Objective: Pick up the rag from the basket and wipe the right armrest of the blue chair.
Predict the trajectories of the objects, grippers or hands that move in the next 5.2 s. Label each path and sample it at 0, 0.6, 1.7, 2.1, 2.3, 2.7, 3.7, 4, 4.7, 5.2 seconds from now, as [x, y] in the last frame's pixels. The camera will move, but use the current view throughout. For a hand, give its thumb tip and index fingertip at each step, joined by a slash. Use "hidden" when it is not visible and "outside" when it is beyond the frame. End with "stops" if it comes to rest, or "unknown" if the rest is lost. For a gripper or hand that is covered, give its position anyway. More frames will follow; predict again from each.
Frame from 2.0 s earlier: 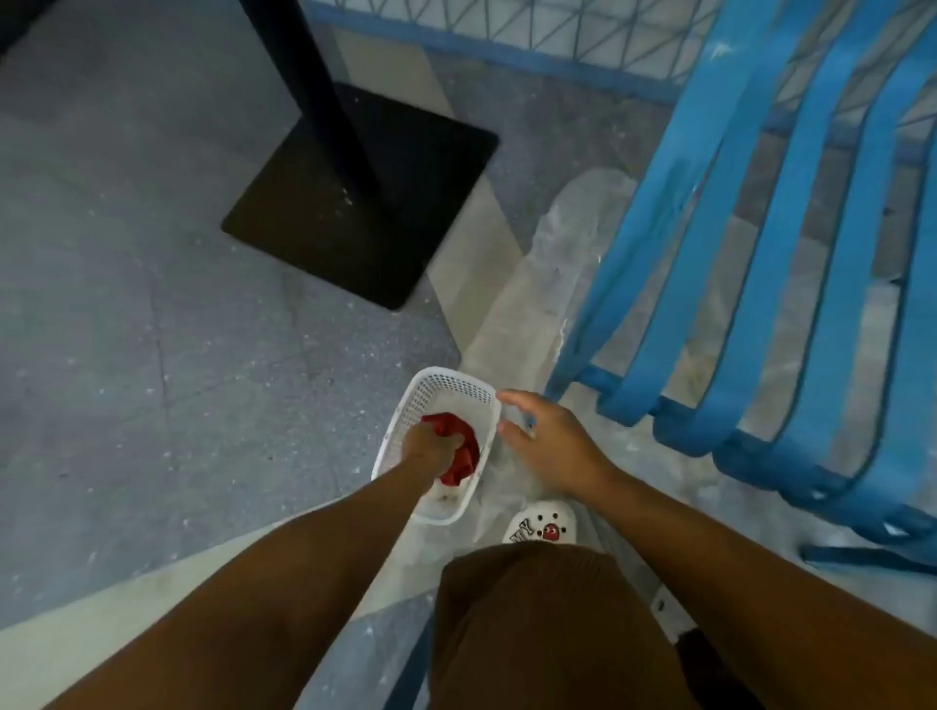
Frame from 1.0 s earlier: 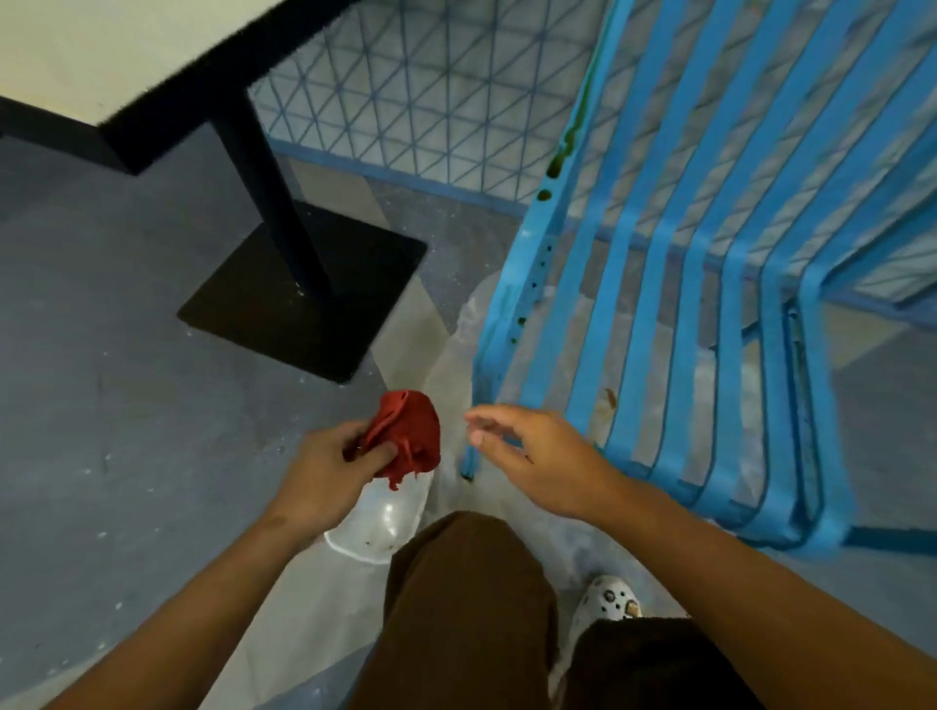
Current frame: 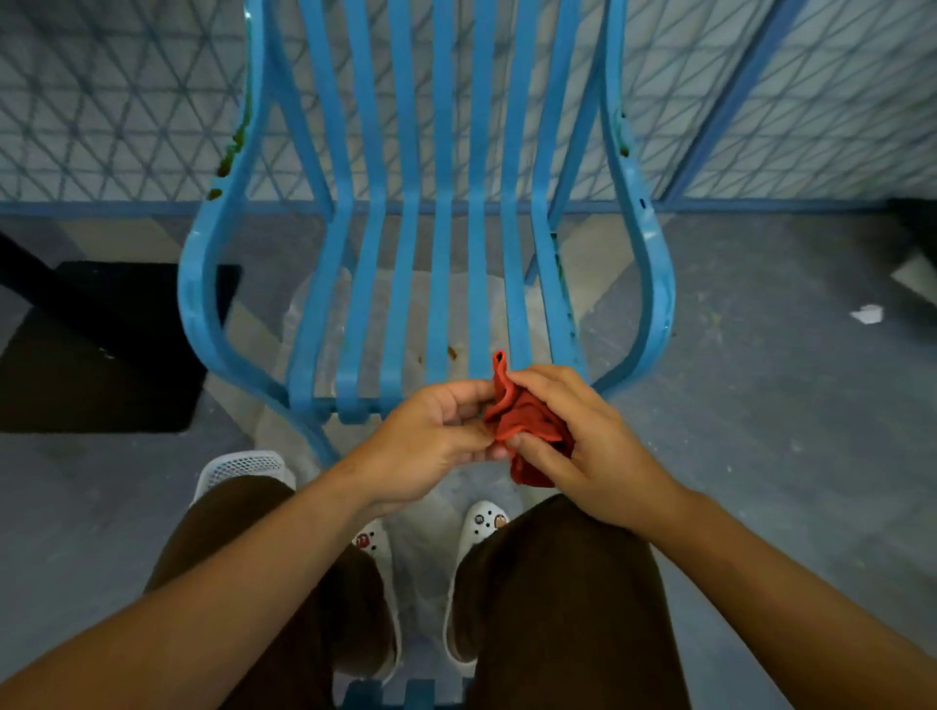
red rag: [527, 425] [698, 383] [681, 310] [668, 375] [673, 345] [667, 324] [676, 309] [678, 260] [669, 257] [664, 257]
left hand: [501, 444]/[525, 401] [620, 331]/[626, 322] [654, 273]/[652, 279] [654, 273]/[651, 280] [653, 274]/[650, 283] [652, 273]/[648, 285] [609, 248]/[626, 224] [611, 240]/[625, 219] [608, 228]/[620, 213] [608, 211]/[617, 214]
right hand: [511, 439]/[506, 371] [685, 347]/[686, 342] [678, 259]/[673, 247] [666, 340]/[665, 330] [672, 304]/[669, 300] [669, 284]/[667, 276] [662, 248]/[662, 261] [664, 203]/[665, 213] [646, 200]/[651, 207] [657, 205]/[658, 217]

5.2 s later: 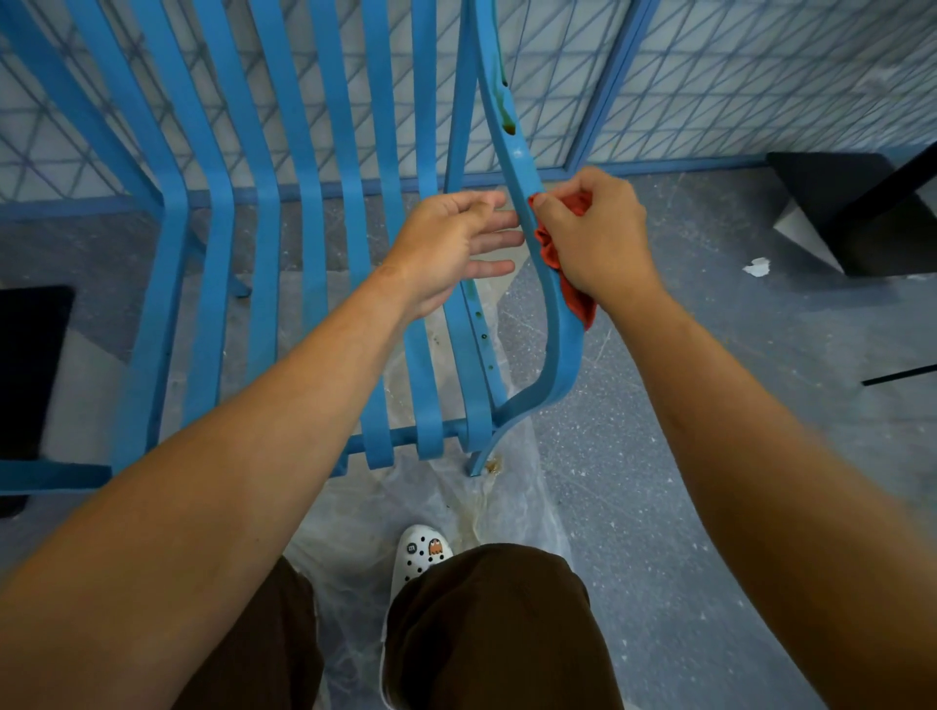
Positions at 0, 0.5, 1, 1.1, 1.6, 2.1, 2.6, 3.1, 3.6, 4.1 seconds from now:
red rag: [561, 256] [541, 217] [554, 233] [547, 222] [534, 192] [566, 260] [570, 399] [573, 397] [542, 444] [541, 434]
left hand: [490, 204]/[503, 204] [479, 184]/[498, 206] [483, 202]/[492, 190] [489, 214]/[491, 192] [479, 213]/[476, 192] [483, 236]/[502, 240] [548, 289]/[549, 294] [560, 297]/[555, 307] [571, 349]/[560, 340] [571, 355]/[547, 353]
right hand: [545, 193]/[549, 208] [526, 143]/[534, 157] [513, 174]/[527, 197] [510, 152]/[524, 192] [548, 119]/[556, 125] [550, 240]/[573, 250] [548, 378]/[574, 374] [572, 353]/[575, 345] [535, 413]/[542, 411] [528, 405]/[548, 403]

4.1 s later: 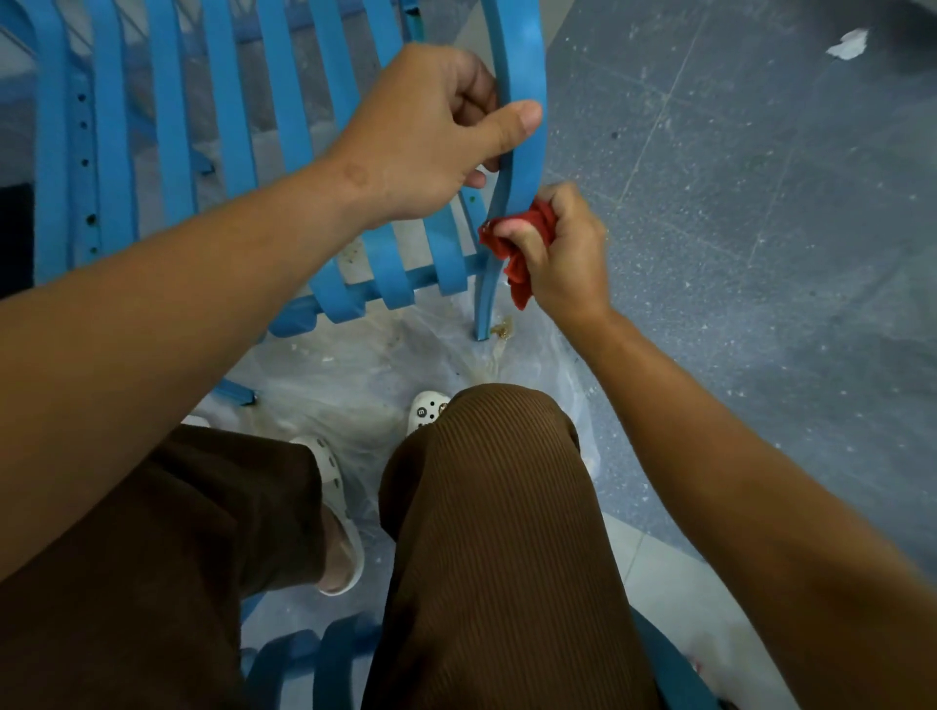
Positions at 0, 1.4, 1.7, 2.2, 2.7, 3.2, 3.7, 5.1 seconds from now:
red rag: [517, 249] [507, 287] [521, 276] [502, 308] [511, 283] [500, 325] [503, 312] [503, 336]
left hand: [533, 107]/[507, 123] [528, 174]/[503, 167] [515, 232]/[496, 224] [509, 240]/[477, 234] [509, 240]/[477, 229] [514, 239]/[476, 227] [513, 236]/[474, 227] [511, 236]/[482, 235]
right hand: [498, 213]/[520, 205] [489, 268]/[503, 260] [497, 257]/[508, 246] [493, 298]/[500, 286] [492, 275]/[501, 261] [488, 317]/[497, 309] [486, 304]/[499, 294] [485, 319]/[490, 324]

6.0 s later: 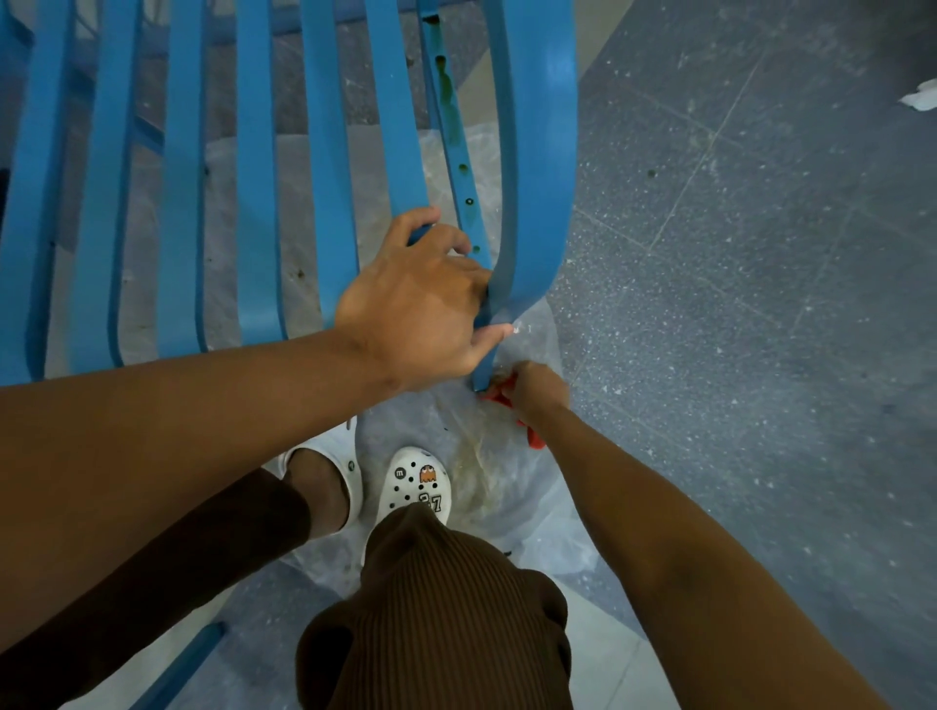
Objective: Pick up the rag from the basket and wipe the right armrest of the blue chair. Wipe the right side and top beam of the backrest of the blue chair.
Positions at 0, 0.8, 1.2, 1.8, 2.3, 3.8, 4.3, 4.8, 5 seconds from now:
red rag: [517, 411] [492, 419] [486, 418] [555, 393] [583, 223] outside outside outside outside
left hand: [514, 314]/[482, 295] [510, 314]/[482, 295] [511, 316]/[482, 294] [514, 321]/[494, 309] [407, 108]/[440, 49] outside outside outside outside
right hand: [499, 388]/[508, 391] [472, 386]/[483, 397] [466, 379]/[487, 391] [589, 378]/[564, 351] [539, 172]/[602, 65] outside outside outside outside

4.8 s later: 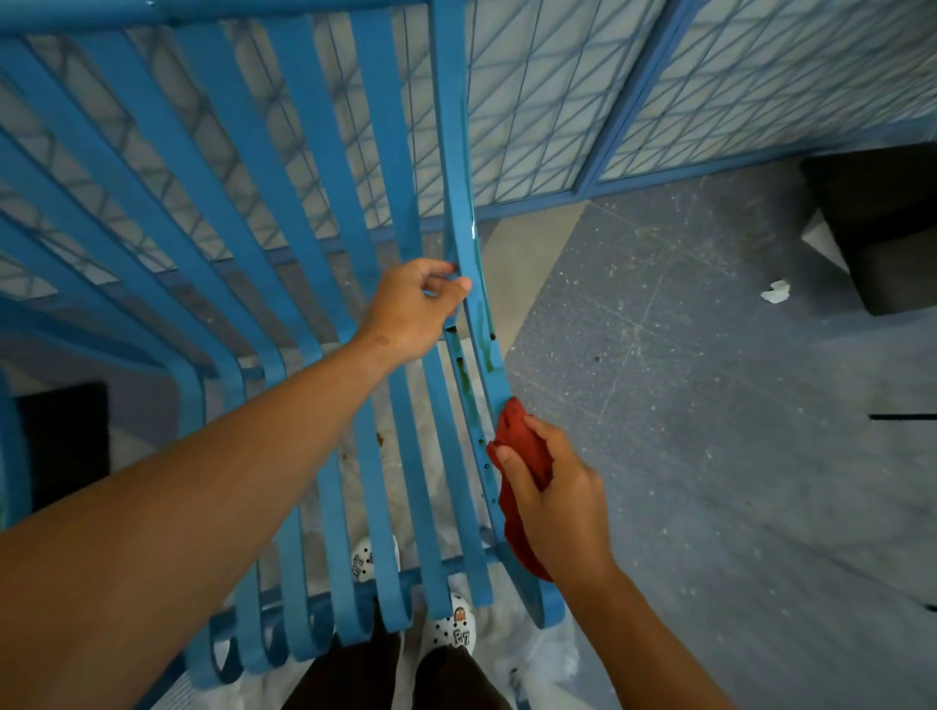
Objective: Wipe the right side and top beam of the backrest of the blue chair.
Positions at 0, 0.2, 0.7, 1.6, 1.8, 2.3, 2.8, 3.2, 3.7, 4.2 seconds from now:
red rag: [520, 471] [525, 486] [486, 380] [488, 401] [502, 448] [478, 360] [483, 377] [493, 397] [482, 323] [489, 362]
left hand: [465, 278]/[462, 275] [459, 269]/[462, 268] [455, 232]/[450, 232] [459, 239]/[456, 250] [461, 238]/[459, 253] [460, 238]/[454, 251] [460, 238]/[454, 249] [460, 242]/[457, 253] [458, 236]/[450, 242] [445, 172]/[445, 190]
right hand: [507, 449]/[524, 415] [507, 460]/[524, 431] [477, 326]/[492, 332] [493, 340]/[483, 334] [498, 394]/[495, 386] [488, 296]/[482, 299] [493, 312]/[480, 322] [497, 322]/[480, 333] [480, 249]/[473, 259] [481, 309]/[484, 290]

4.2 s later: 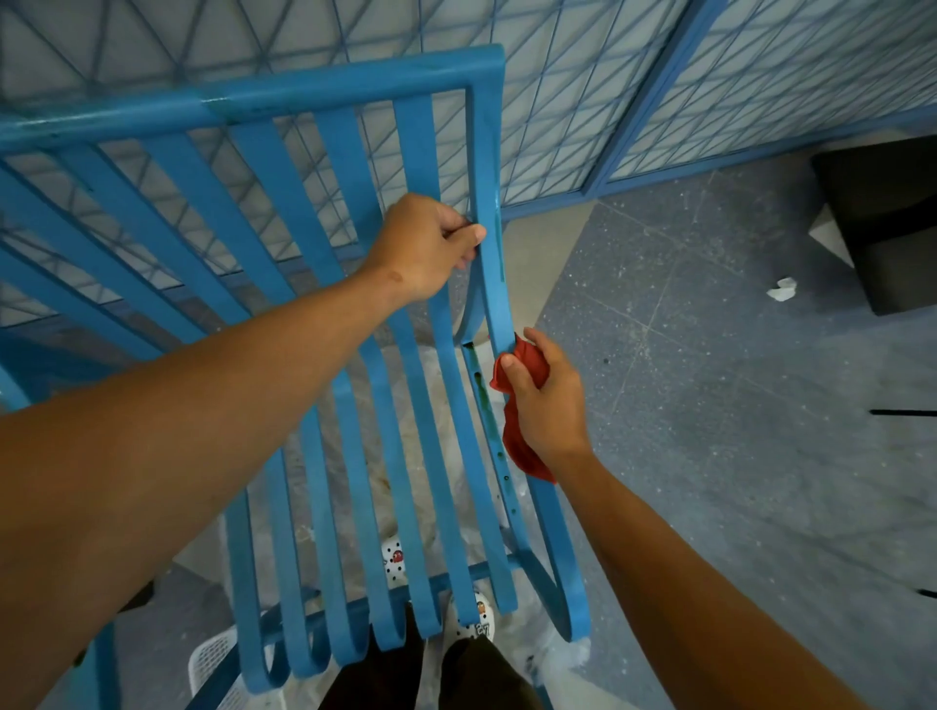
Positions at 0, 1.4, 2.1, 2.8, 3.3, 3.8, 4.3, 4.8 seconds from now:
red rag: [520, 405] [506, 274] [505, 244] [505, 173] [496, 100] [421, 107] [435, 111] [285, 113]
left hand: [476, 228]/[475, 242] [456, 194]/[470, 199] [441, 210]/[452, 182] [407, 124]/[404, 104] [350, 118]/[321, 24] [298, 120]/[275, 65] [233, 153]/[206, 70] [184, 159]/[147, 91]
right hand: [511, 355]/[514, 337] [497, 212]/[498, 215] [496, 179]/[498, 177] [489, 98]/[502, 95] [468, 36]/[475, 31] [362, 81]/[380, 59] [381, 101]/[395, 57] [265, 129]/[269, 79]

